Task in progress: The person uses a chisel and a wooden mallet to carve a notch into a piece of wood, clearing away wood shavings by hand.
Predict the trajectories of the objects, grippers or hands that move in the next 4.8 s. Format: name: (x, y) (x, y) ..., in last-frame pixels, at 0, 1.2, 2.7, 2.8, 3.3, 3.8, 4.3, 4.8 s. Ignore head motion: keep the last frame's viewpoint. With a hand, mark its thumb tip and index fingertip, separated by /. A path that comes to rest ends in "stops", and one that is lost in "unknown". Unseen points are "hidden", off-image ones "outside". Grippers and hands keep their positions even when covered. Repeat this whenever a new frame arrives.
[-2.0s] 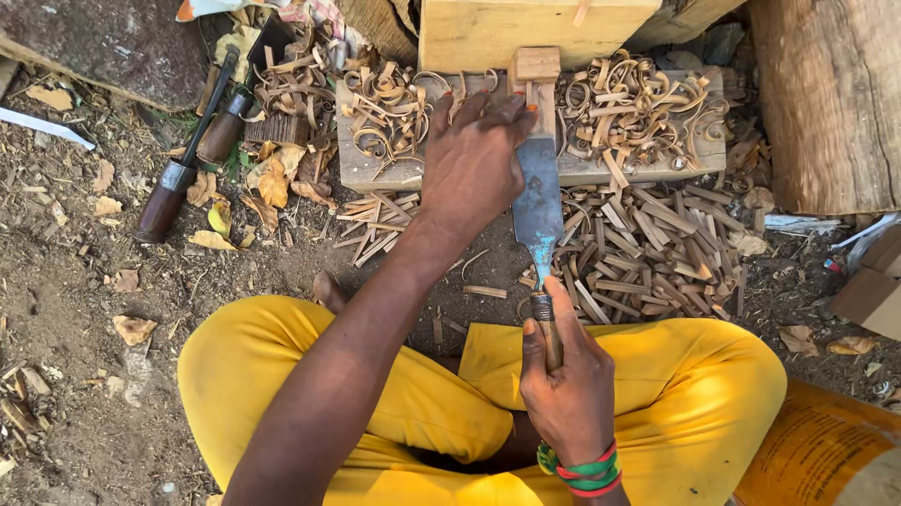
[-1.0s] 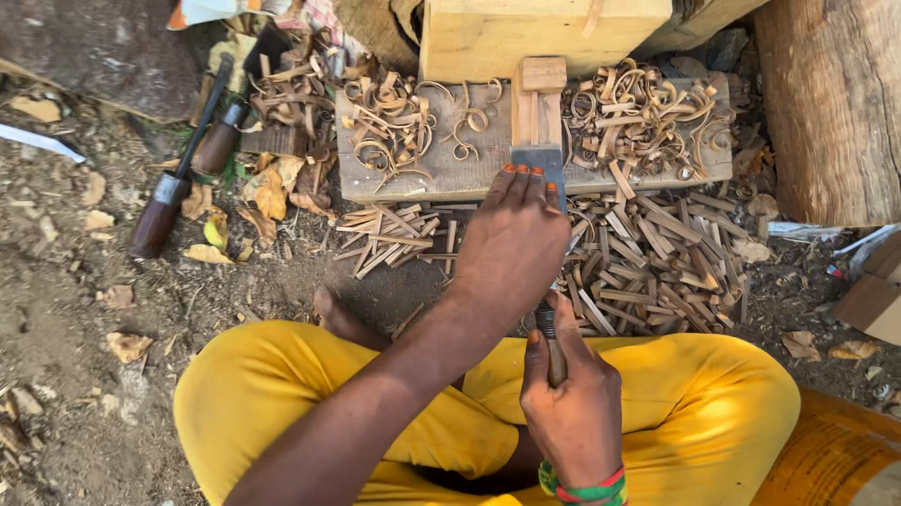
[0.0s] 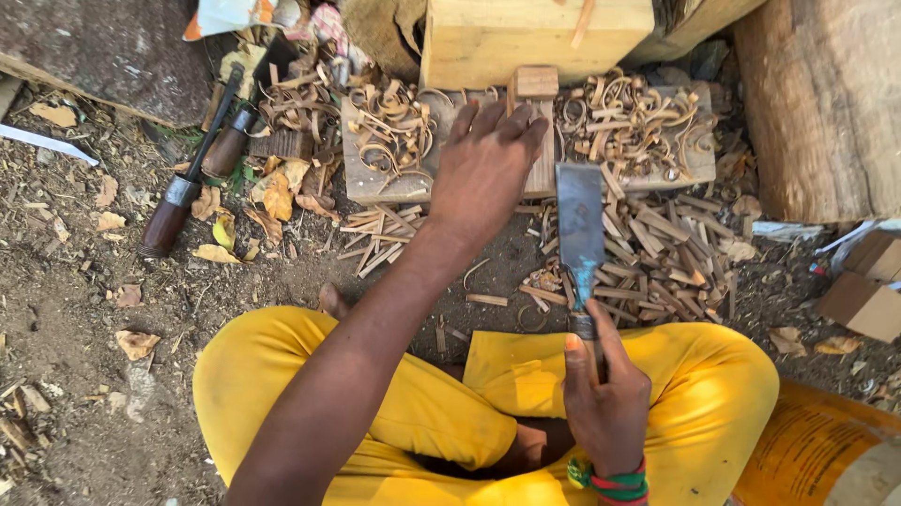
wide flat chisel with wooden handle: (581, 270) (562, 269) (547, 260) (548, 259) (545, 261) (546, 260) (558, 256) (550, 254)
thin brown wood strip: (538, 129) (517, 128) (530, 124) stops
left hand: (525, 154)/(537, 126) (506, 159)/(516, 132) (494, 161)/(526, 130) (494, 161)/(525, 131) (498, 165)/(526, 131) (499, 166)/(527, 131) (497, 163)/(525, 132) (518, 197)/(526, 182)
right hand: (572, 339)/(593, 302) (545, 339)/(569, 293) (540, 330)/(556, 292) (540, 329)/(557, 291) (539, 332)/(557, 293) (538, 331)/(556, 293) (561, 324)/(574, 288) (547, 319)/(560, 278)

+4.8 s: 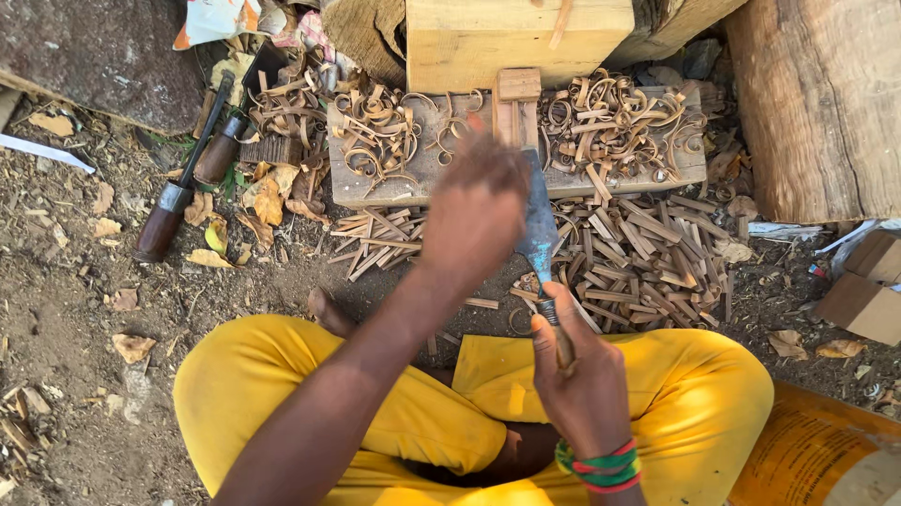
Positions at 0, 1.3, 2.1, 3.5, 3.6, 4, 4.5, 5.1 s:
wide flat chisel with wooden handle: (538, 256) (598, 268) (552, 266) (542, 262) (544, 261) (536, 252) (529, 224) (572, 238)
thin brown wood strip: (517, 126) (524, 128) (513, 129) (520, 128) (521, 125) (518, 124) (524, 109) (523, 122)
left hand: (507, 199)/(516, 183) (501, 167)/(527, 140) (480, 158)/(512, 131) (484, 165)/(516, 130) (485, 162)/(516, 125) (487, 160)/(517, 126) (494, 175)/(514, 137) (477, 137)/(510, 105)
right hand: (535, 321)/(548, 279) (577, 335)/(598, 298) (538, 337)/(559, 298) (531, 338)/(552, 294) (535, 340)/(554, 295) (523, 326)/(543, 277) (514, 292)/(531, 246) (554, 308)/(579, 259)

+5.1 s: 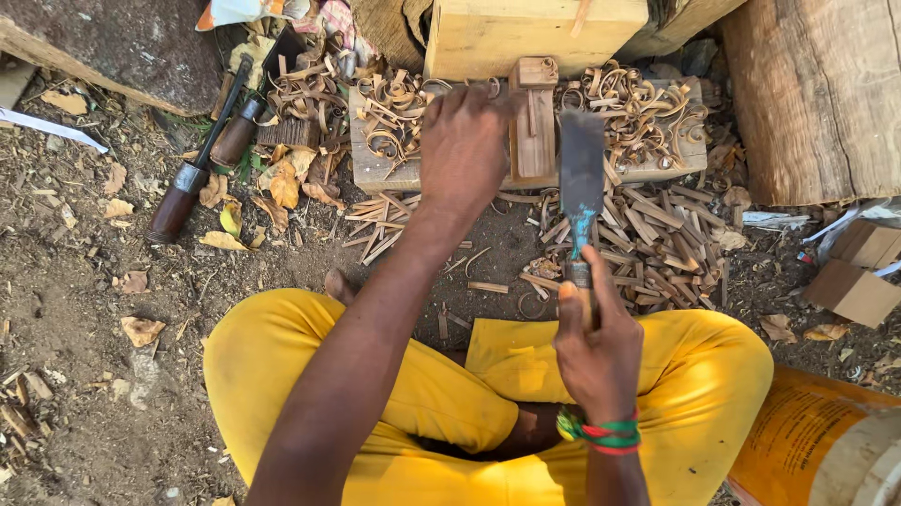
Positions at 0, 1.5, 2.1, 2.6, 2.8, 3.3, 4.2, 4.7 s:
wide flat chisel with wooden handle: (581, 222) (603, 282) (574, 279) (849, 369) (783, 330) (779, 318) (780, 327) (778, 327)
left hand: (487, 128)/(520, 97) (494, 139)/(525, 120) (407, 217)/(420, 193) (462, 206)/(474, 189) (492, 242)/(509, 234) (595, 234)/(608, 228) (599, 247)/(608, 245) (631, 258)/(643, 248)
right hand: (564, 289)/(588, 243) (596, 346)/(604, 311) (569, 334)/(576, 301) (734, 391)/(756, 362) (721, 356)/(728, 349) (715, 342)/(718, 339) stops

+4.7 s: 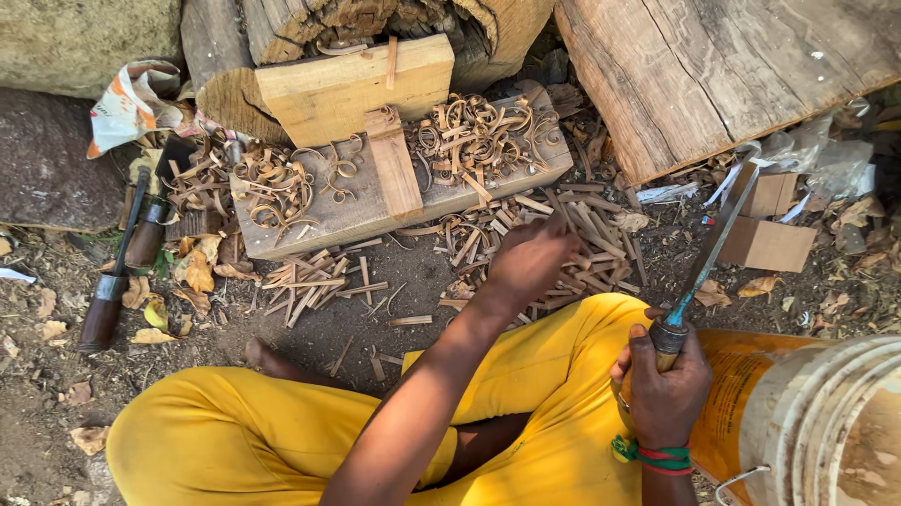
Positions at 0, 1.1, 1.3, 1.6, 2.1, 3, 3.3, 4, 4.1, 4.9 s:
wide flat chisel with wooden handle: (690, 292) (690, 280) (692, 284) (682, 273) (673, 270) (490, 283) (482, 294) (464, 303) stops
pale wood strip: hidden (406, 175) (387, 169) (408, 161) (411, 161) (403, 163) stops
left hand: (557, 259)/(567, 246) (412, 194)/(414, 167) (391, 195)/(386, 178) (399, 196)/(413, 179) (434, 199)/(419, 195) (400, 219)/(415, 176) (394, 223)/(413, 172) (399, 221)/(414, 171) (398, 221)/(416, 171) (396, 228)/(413, 172)
right hand: (638, 327)/(643, 316) (637, 323)/(646, 314) (642, 318)/(647, 325) (637, 319)/(648, 326) (633, 317)/(646, 320) (490, 354)/(517, 304) (484, 372)/(504, 312) (471, 371)/(481, 323) (469, 371)/(480, 323) (473, 378)/(485, 329)

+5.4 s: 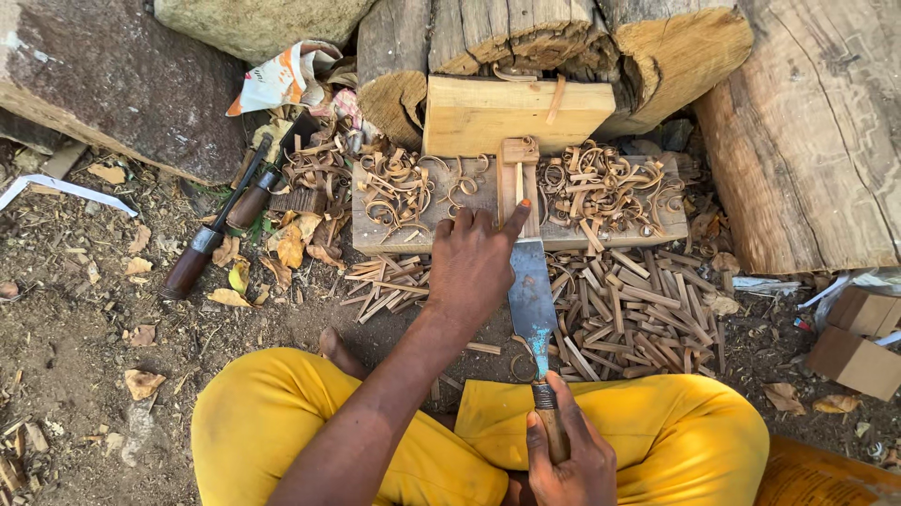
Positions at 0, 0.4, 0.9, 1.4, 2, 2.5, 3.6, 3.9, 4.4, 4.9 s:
wide flat chisel with wooden handle: (538, 342) (540, 343) (541, 343) (540, 346) (537, 345) (538, 357) (550, 374) (548, 376) (553, 381) (534, 353)
left hand: (490, 254)/(521, 204) (485, 253)/(523, 203) (493, 251)/(523, 199) (484, 251)/(523, 202) (578, 359)/(612, 346) (590, 375)/(626, 368) (607, 386)/(630, 377) (608, 379)/(611, 382) (607, 385)/(609, 383) (590, 366)/(595, 358)
right hand: (533, 417)/(552, 373) (541, 422)/(556, 377) (538, 423)/(560, 379) (541, 409)/(552, 365) (542, 432)/(559, 392) (551, 444)/(565, 417) (564, 467)/(576, 439) (569, 460)/(580, 431) (568, 471)/(583, 442) (527, 425)/(544, 389)

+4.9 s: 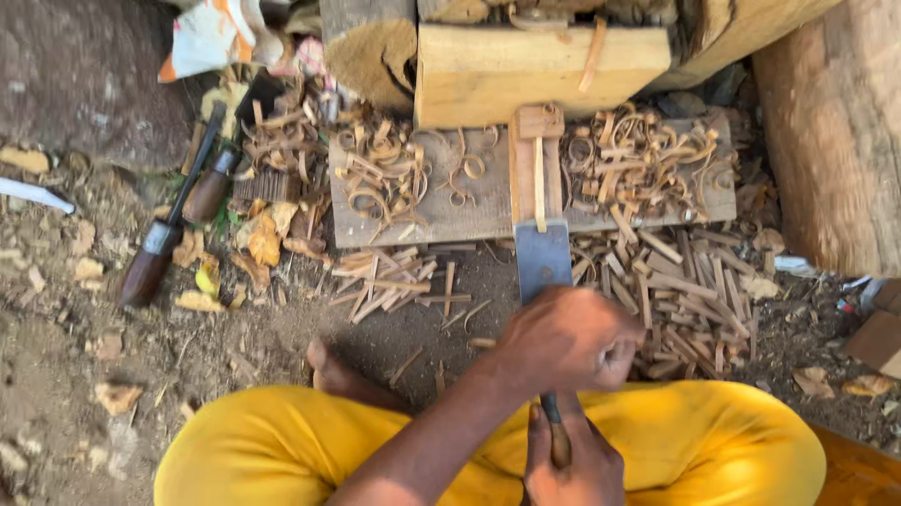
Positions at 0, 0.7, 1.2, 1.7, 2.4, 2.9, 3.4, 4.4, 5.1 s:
wide flat chisel with wooden handle: (548, 337) (544, 233) (556, 244) (601, 317) (567, 321) (557, 306) (552, 209) (636, 281) (600, 288)
pale wood strip: (539, 183) hidden hidden (541, 166) (541, 163) (544, 159) (540, 157) (534, 154) (525, 158)
left hand: (612, 355)/(618, 345) (618, 229)/(617, 234) (498, 264)/(520, 256) (492, 238)/(544, 178) (492, 233)/(546, 180) (557, 298)/(566, 256) (554, 197)/(560, 179) (530, 221)/(546, 194) (516, 220)/(542, 182)
right hand: (540, 412)/(558, 373) (538, 318)/(548, 279) (549, 322)/(566, 279) (577, 398)/(609, 348) (554, 403)/(574, 347) (547, 388)/(569, 330) (539, 292)/(556, 238) (610, 350)/(634, 308) (585, 365)/(605, 324)

